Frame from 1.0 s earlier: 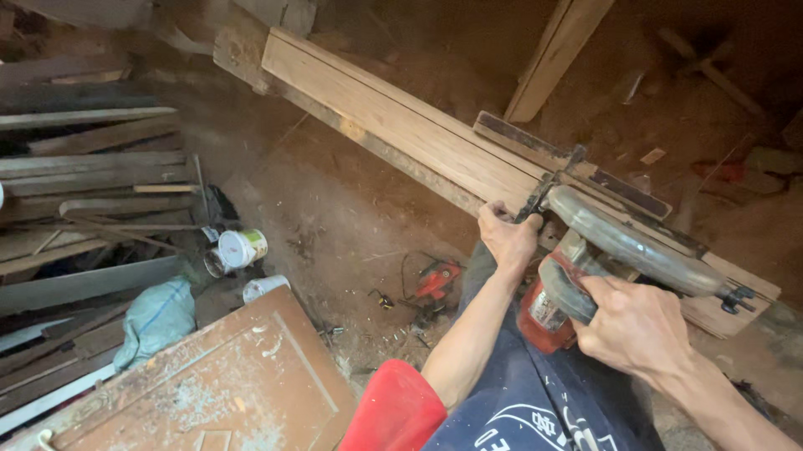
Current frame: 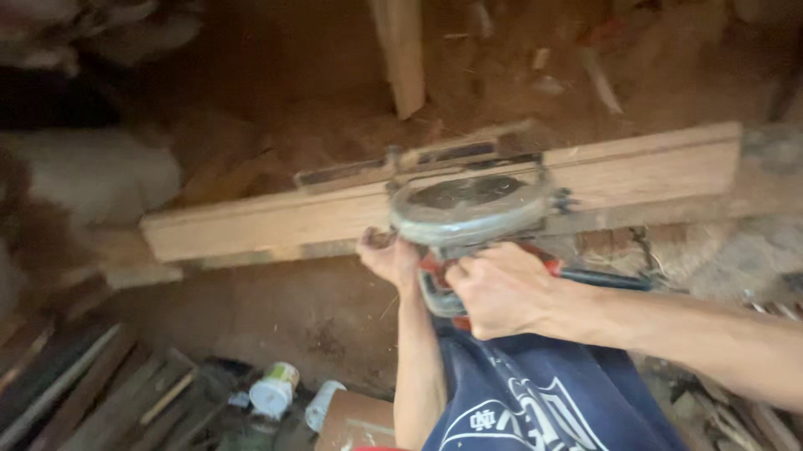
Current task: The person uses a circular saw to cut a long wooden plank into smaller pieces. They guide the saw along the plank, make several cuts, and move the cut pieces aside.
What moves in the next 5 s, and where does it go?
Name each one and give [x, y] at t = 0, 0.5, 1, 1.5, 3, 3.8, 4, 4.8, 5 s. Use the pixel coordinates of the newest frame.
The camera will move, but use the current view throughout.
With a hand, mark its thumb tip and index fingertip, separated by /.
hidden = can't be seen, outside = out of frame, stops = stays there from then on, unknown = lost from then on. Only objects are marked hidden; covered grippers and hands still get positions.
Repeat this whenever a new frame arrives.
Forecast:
red and silver circular saw: [467, 225] [465, 221] [463, 234] [452, 224] [426, 199] [423, 195] [422, 189] [420, 200] [410, 207]
left hand: [403, 222]/[372, 226] [407, 221]/[372, 223] [407, 223]/[374, 221] [399, 221]/[366, 218] [369, 208]/[340, 214] [364, 203]/[338, 210] [363, 204]/[335, 212] [359, 200]/[311, 214] [351, 203]/[309, 210]
right hand: [468, 315]/[465, 282] [469, 307]/[468, 274] [456, 303]/[448, 267] [445, 298]/[436, 260] [421, 274]/[404, 251] [414, 278]/[399, 242] [413, 267]/[397, 241] [412, 279]/[395, 245] [403, 286]/[394, 256]

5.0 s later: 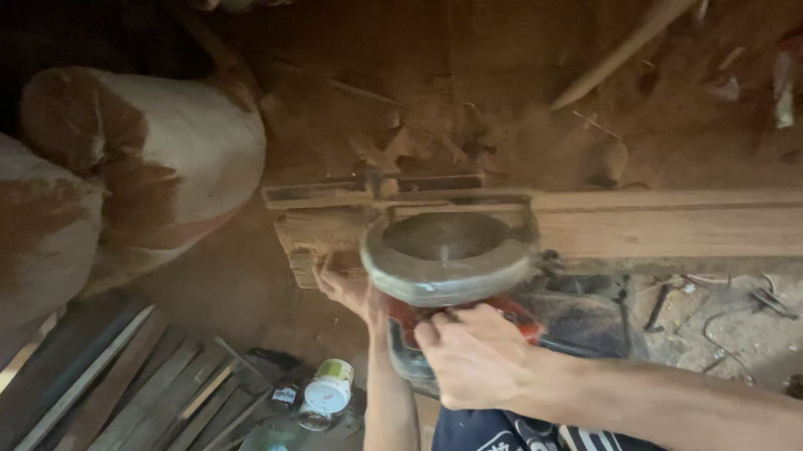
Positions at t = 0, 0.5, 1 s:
red and silver circular saw: [447, 268] [405, 275] [442, 323]
left hand: [377, 252]/[329, 256] [357, 260]/[323, 263] [367, 325]/[331, 334]
right hand: [449, 376]/[437, 338] [420, 388]/[408, 351] outside/[477, 413]

